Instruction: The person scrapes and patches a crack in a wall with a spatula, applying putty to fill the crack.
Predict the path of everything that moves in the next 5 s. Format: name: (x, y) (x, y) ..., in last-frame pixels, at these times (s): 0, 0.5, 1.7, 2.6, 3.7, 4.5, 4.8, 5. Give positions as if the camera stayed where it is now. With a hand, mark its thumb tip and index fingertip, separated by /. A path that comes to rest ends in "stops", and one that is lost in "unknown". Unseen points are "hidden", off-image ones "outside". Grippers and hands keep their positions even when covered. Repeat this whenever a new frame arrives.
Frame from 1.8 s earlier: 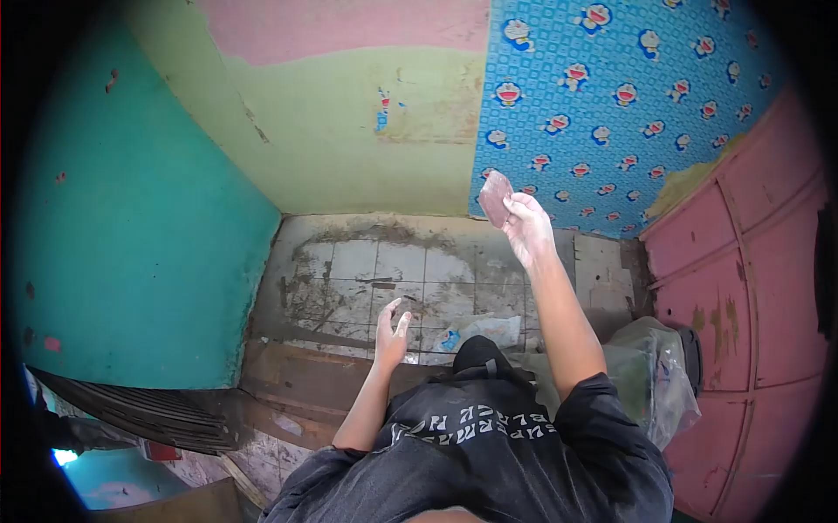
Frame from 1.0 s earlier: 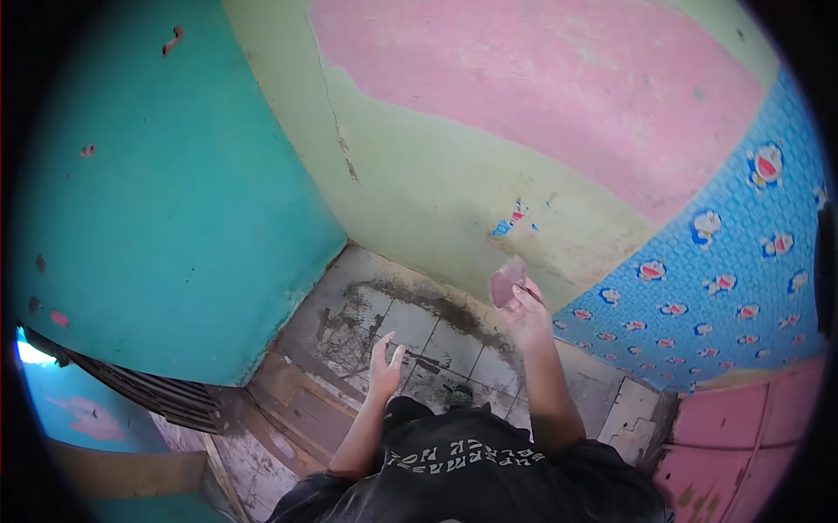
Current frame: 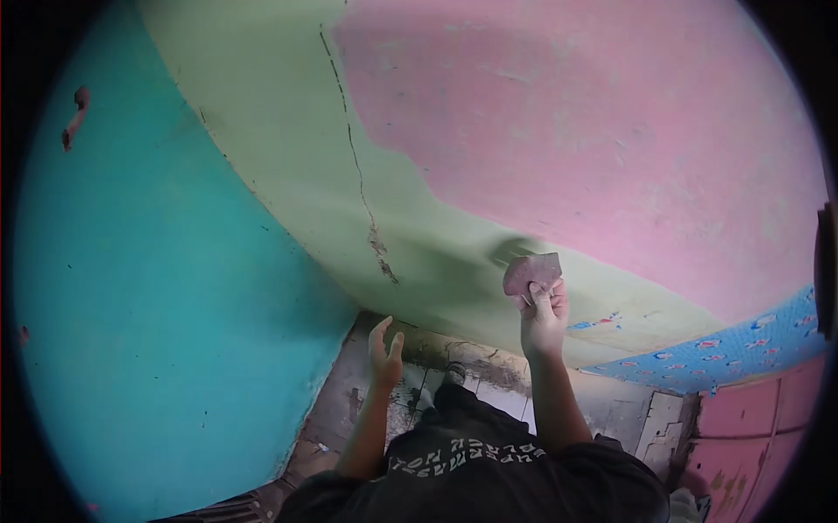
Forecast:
folded piece of sandpaper: (532, 275) (464, 232) (405, 164) (415, 170) (400, 167) (395, 169) (373, 176) (379, 170)
left hand: (399, 337)/(389, 322) (375, 257)/(362, 237) (304, 165)/(280, 150) (309, 169)/(291, 154) (306, 170)/(292, 154) unknown
right hand: (536, 288)/(540, 280) (464, 244)/(477, 242) (407, 181)/(404, 164) (391, 178)/(388, 171) (402, 175)/(400, 172) (400, 181)/(394, 172) (389, 189)/(379, 182) (385, 181)/(380, 179)

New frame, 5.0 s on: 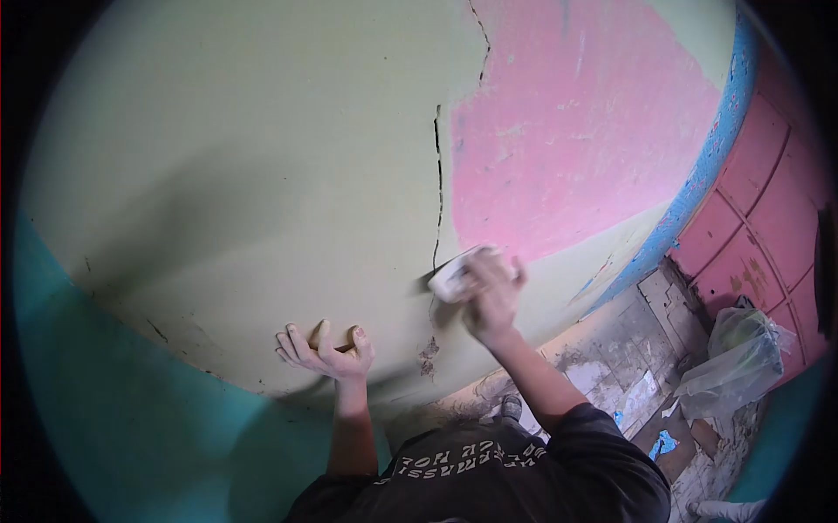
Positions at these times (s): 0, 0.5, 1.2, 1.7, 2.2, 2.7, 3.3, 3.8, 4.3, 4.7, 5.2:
folded piece of sandpaper: (457, 275) (448, 281) (463, 268) (457, 277) (472, 266) (487, 262) (447, 281) (438, 289) (460, 271) (444, 288) (471, 273)
right hand: (469, 281)/(468, 282) (466, 288)/(461, 289) (478, 275)/(479, 279) (470, 284)/(470, 287) (487, 278)/(483, 264) (484, 288)/(481, 262) (472, 296)/(459, 279) (461, 295)/(454, 291) (473, 280)/(473, 270) (457, 295)/(463, 291) (486, 292)/(496, 278)

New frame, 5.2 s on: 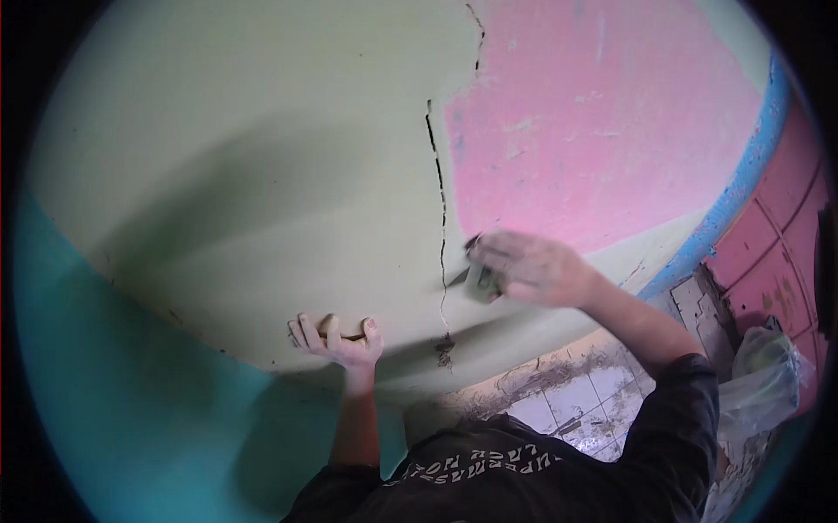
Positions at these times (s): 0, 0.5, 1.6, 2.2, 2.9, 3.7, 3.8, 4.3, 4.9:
folded piece of sandpaper: (482, 272) (482, 268) (472, 248) (469, 252) (468, 250) (472, 231) (474, 264) stops
left hand: (366, 318)/(330, 314) (360, 321)/(323, 314) (375, 335)/(331, 328) (383, 337)/(341, 330) (378, 343)/(337, 342) (382, 345)/(342, 341) (380, 345)/(340, 342) (376, 341)/(335, 337) (378, 313)/(325, 302)
right hand: (497, 293)/(507, 279) (509, 269)/(494, 279) (500, 269)/(500, 265) (489, 265)/(491, 257) (493, 263)/(484, 251) (501, 257)/(486, 248) (502, 271)/(484, 266) (496, 272)/(480, 264) (497, 272)/(474, 270)

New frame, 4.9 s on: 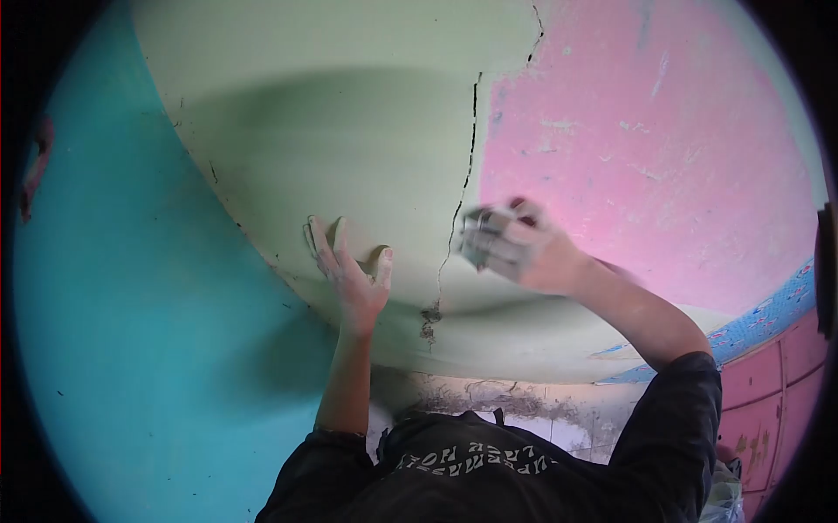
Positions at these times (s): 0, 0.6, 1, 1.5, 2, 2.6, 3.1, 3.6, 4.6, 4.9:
folded piece of sandpaper: (475, 238) (481, 210) (469, 243) (476, 221) (482, 211) (476, 226) (487, 210) (474, 242) (473, 262) (469, 269)
right hand: (497, 258)/(477, 246) (494, 248)/(477, 235) (489, 259)/(474, 249) (494, 248)/(488, 233) (494, 237)/(491, 225) (486, 256)/(485, 242) (499, 238)/(496, 218) (493, 266)/(476, 249) (486, 285)/(475, 269) (481, 294)/(474, 283)

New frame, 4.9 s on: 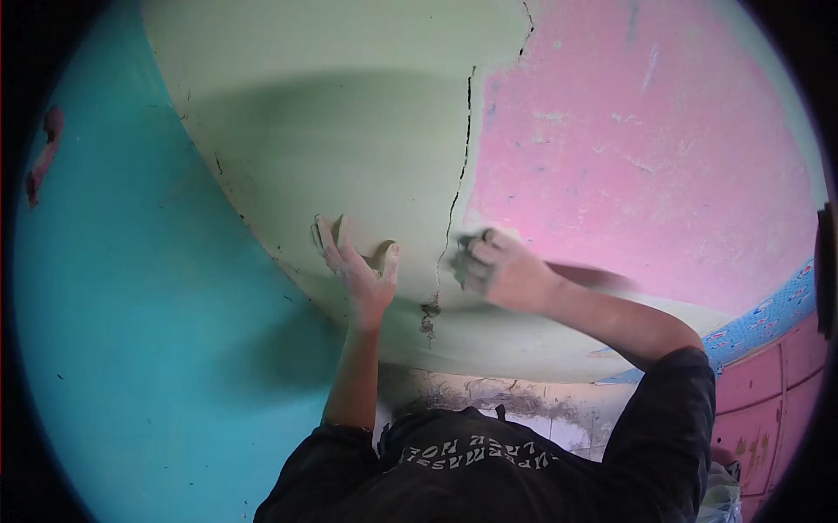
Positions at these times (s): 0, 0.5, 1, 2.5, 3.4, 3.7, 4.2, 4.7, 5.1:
folded piece of sandpaper: (467, 260) (468, 238) (465, 262) (467, 241) (470, 254) (467, 258) (473, 243) (473, 285) (535, 297)
right hand: (479, 285)/(472, 274) (482, 257)/(479, 243) (479, 281)/(469, 268) (482, 260)/(478, 253) (484, 273)/(478, 268) (481, 280)/(480, 272) (480, 268)/(475, 261) (484, 300)/(479, 288) (531, 308)/(535, 295)

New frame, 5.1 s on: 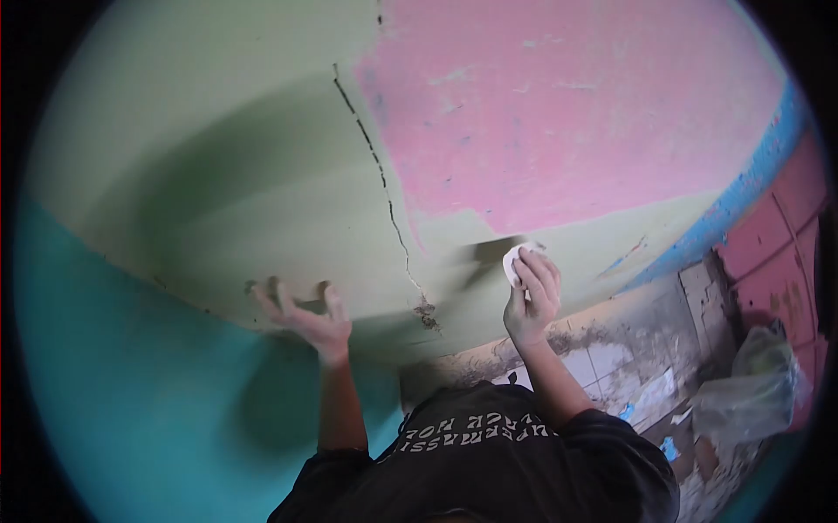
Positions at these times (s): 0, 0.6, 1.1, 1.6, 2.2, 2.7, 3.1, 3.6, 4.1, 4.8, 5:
folded piece of sandpaper: (517, 263) (428, 277) (426, 273) (422, 277) (433, 273) (419, 278) (483, 258) (456, 263) (434, 268) (466, 253) (462, 250)
left hand: (326, 285)/(277, 280) (282, 275)/(236, 266) stops
right hand: (517, 275)/(516, 262) (427, 289)/(428, 269) (435, 276)/(440, 260) (433, 281)/(438, 269) (433, 278)/(439, 263) (427, 281)/(434, 269) (461, 264)/(466, 251) (453, 264)/(456, 250) (445, 272)/(447, 256) (464, 264)/(468, 247) (460, 257)/(468, 243)

